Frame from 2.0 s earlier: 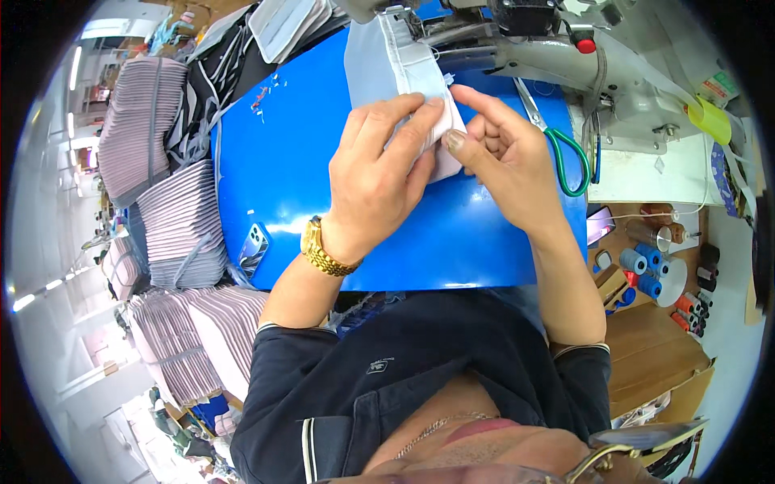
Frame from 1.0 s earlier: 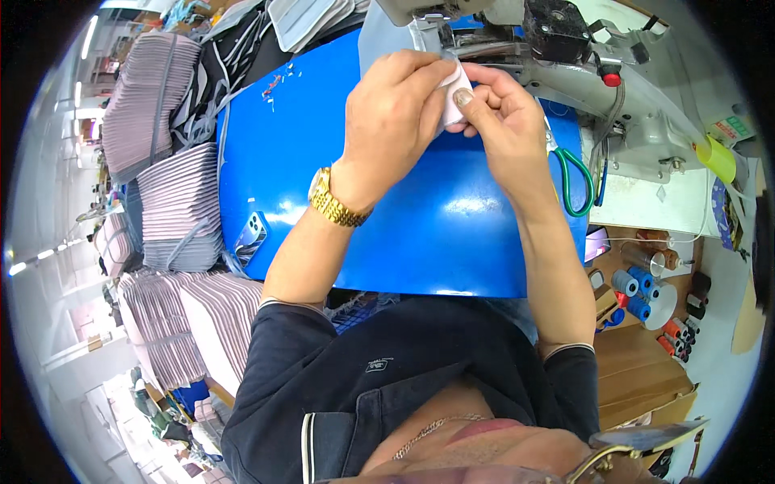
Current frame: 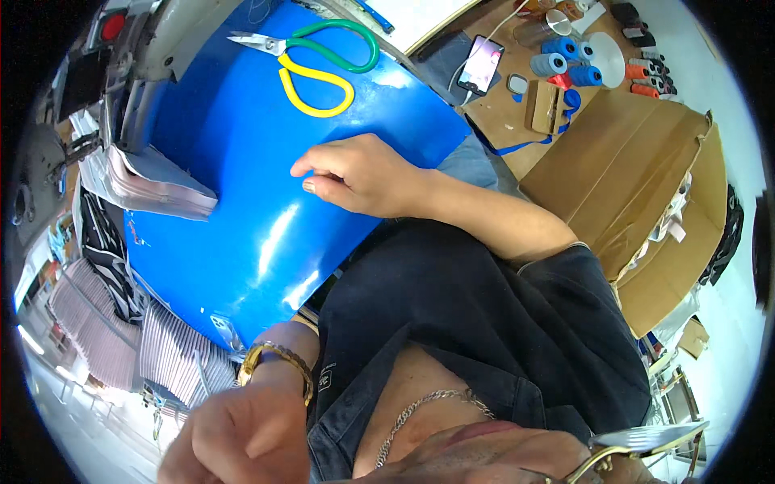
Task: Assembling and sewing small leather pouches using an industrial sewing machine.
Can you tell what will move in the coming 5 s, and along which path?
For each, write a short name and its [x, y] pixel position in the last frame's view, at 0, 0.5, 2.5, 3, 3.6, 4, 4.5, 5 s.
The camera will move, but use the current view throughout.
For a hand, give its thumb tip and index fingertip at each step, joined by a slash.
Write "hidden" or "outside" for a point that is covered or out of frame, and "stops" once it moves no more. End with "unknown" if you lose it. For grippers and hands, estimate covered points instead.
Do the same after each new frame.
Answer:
light blue and pink zippered pouch: [148, 181] [148, 181] [105, 209] [90, 219] [106, 190] [110, 182] [110, 220] [167, 235]
left hand: outside outside [169, 181]/[139, 178] [165, 179]/[127, 158] [164, 183]/[147, 157] [156, 159]/[139, 137] [143, 137]/[130, 133] [150, 166]/[138, 147]
right hand: [311, 187]/[299, 173] [307, 189]/[296, 177] [174, 188]/[155, 156] [156, 183]/[143, 171] [172, 168]/[197, 174] [168, 155]/[192, 159] [155, 153]/[176, 163] [188, 161]/[213, 158]

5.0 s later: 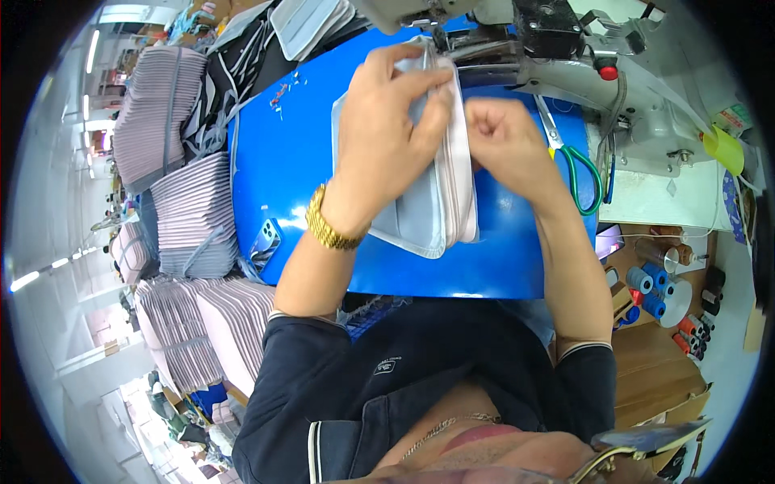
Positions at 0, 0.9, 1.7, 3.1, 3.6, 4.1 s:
light blue and pink zippered pouch: [414, 163] [409, 110] [400, 84] [396, 85] [379, 75] [385, 162]
left hand: [443, 102]/[446, 78] [444, 127]/[451, 101] [408, 123]/[396, 115] [430, 131]/[451, 111] [432, 91]/[452, 71] [451, 70]/[445, 61]
right hand: [449, 129]/[462, 149] [456, 125]/[456, 151] [455, 133]/[483, 160] [428, 125]/[427, 141] [425, 93]/[433, 111] [445, 91]/[451, 111]

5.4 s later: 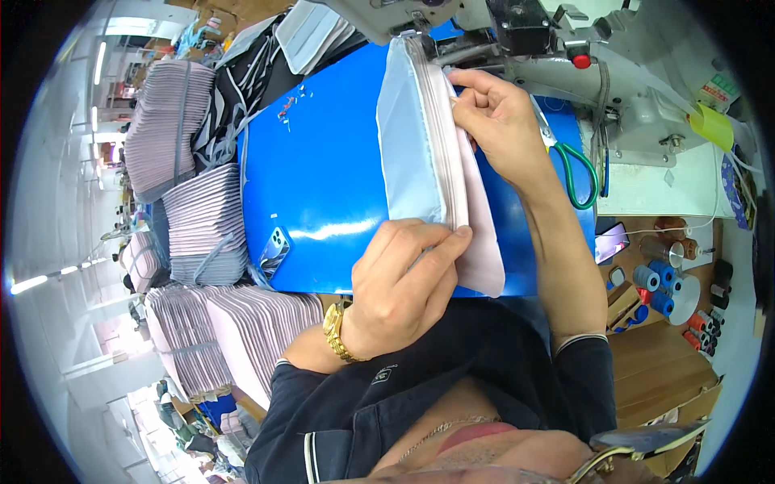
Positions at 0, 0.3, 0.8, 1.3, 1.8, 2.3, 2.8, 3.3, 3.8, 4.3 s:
light blue and pink zippered pouch: [434, 163] [429, 154] [415, 119] [413, 100] [395, 108] [395, 108] [395, 108] [398, 84] [404, 93] [398, 73]
left hand: [440, 257]/[461, 233] [441, 232]/[464, 209] [429, 166]/[447, 144] [427, 110]/[445, 94] [337, 226]/[328, 187] unknown
right hand: [446, 105]/[443, 81] [456, 142]/[456, 127] [446, 114]/[440, 91] [441, 95]/[436, 84] [548, 169]/[540, 153] unknown

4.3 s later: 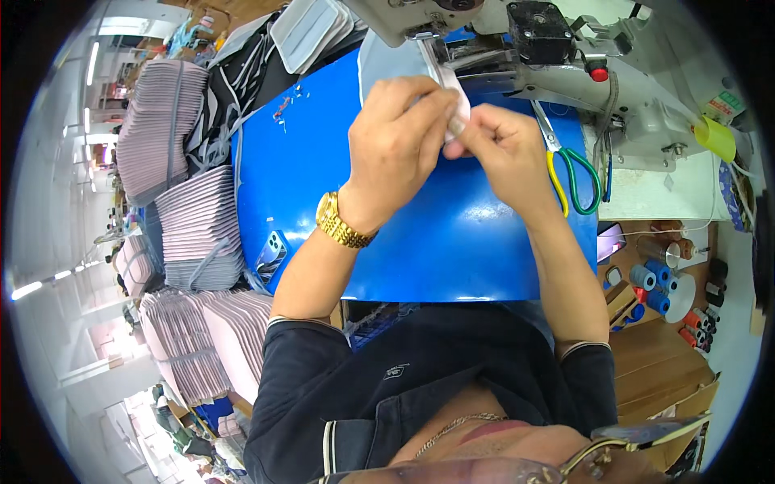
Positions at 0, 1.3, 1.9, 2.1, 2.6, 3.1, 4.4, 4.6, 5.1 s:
light blue and pink zippered pouch: [409, 75] [394, 77] [399, 71] [396, 72] [378, 78] [414, 161] [405, 103] [398, 91] [400, 93]
left hand: [443, 113]/[453, 96] [406, 115]/[432, 77] [420, 120]/[440, 100] [426, 120]/[445, 101] [434, 100]/[446, 76] [446, 93]/[446, 81] [435, 105]/[442, 85] [431, 91]/[437, 73] [410, 124]/[403, 117]
right hand: [455, 125]/[453, 137] [444, 100]/[435, 112] [418, 108]/[410, 134] [420, 108]/[406, 137] [430, 95]/[414, 125] [449, 112]/[465, 136] [449, 122]/[454, 150] [447, 100]/[448, 126] [422, 139]/[434, 148]

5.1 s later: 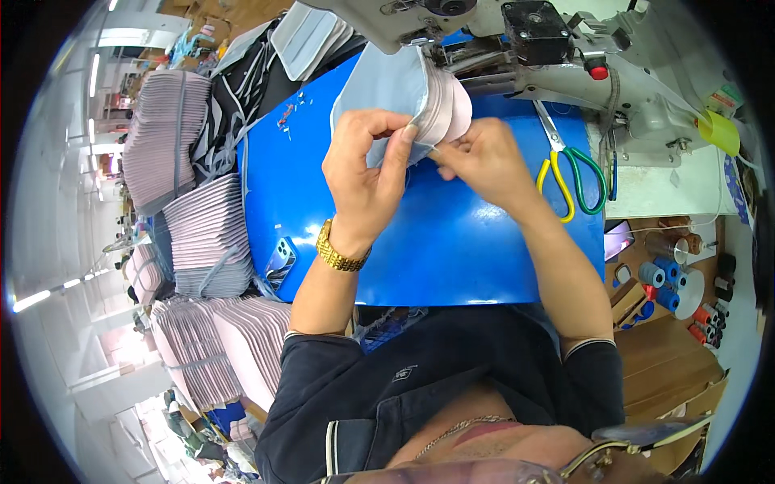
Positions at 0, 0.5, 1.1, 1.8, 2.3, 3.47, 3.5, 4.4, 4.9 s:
light blue and pink zippered pouch: [400, 99] [394, 106] [393, 102] [371, 116] [401, 176] [443, 170] [444, 168] [432, 133] [418, 94]
left hand: [411, 130]/[404, 124] [447, 130]/[454, 94] [424, 146]/[444, 117] [443, 89]/[448, 76] [449, 93]/[443, 79] [434, 105]/[416, 104] [431, 106]/[414, 109] [434, 84]/[426, 109] [450, 69]/[442, 90]
right hand: [424, 144]/[437, 152] [425, 141]/[409, 156] [418, 139]/[414, 166] [426, 112]/[422, 141] [440, 110]/[439, 133] [564, 87]/[560, 110] [569, 77]/[565, 99] [459, 113]/[472, 132] unknown

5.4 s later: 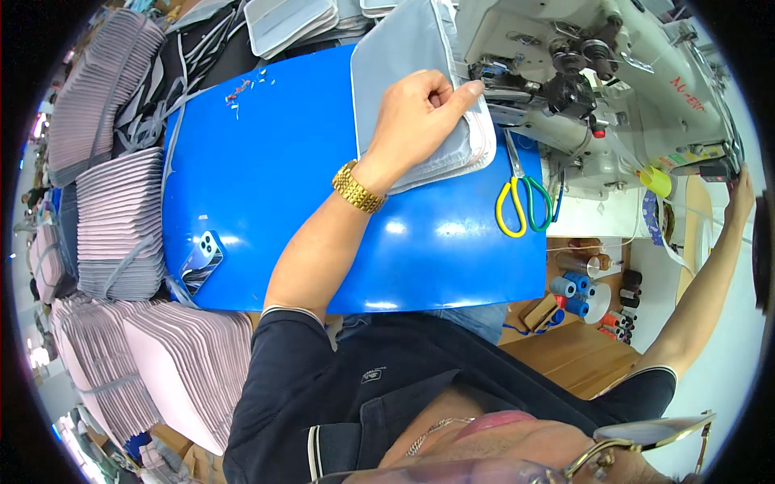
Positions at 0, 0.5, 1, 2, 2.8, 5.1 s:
light blue and pink zippered pouch: [418, 94] [406, 93] [408, 94] [414, 93] [420, 109] [380, 71]
left hand: [465, 90]/[441, 108] [441, 112]/[416, 124] [448, 108]/[422, 123] [429, 103]/[414, 113] [446, 107]/[431, 114] [443, 131]/[445, 108]

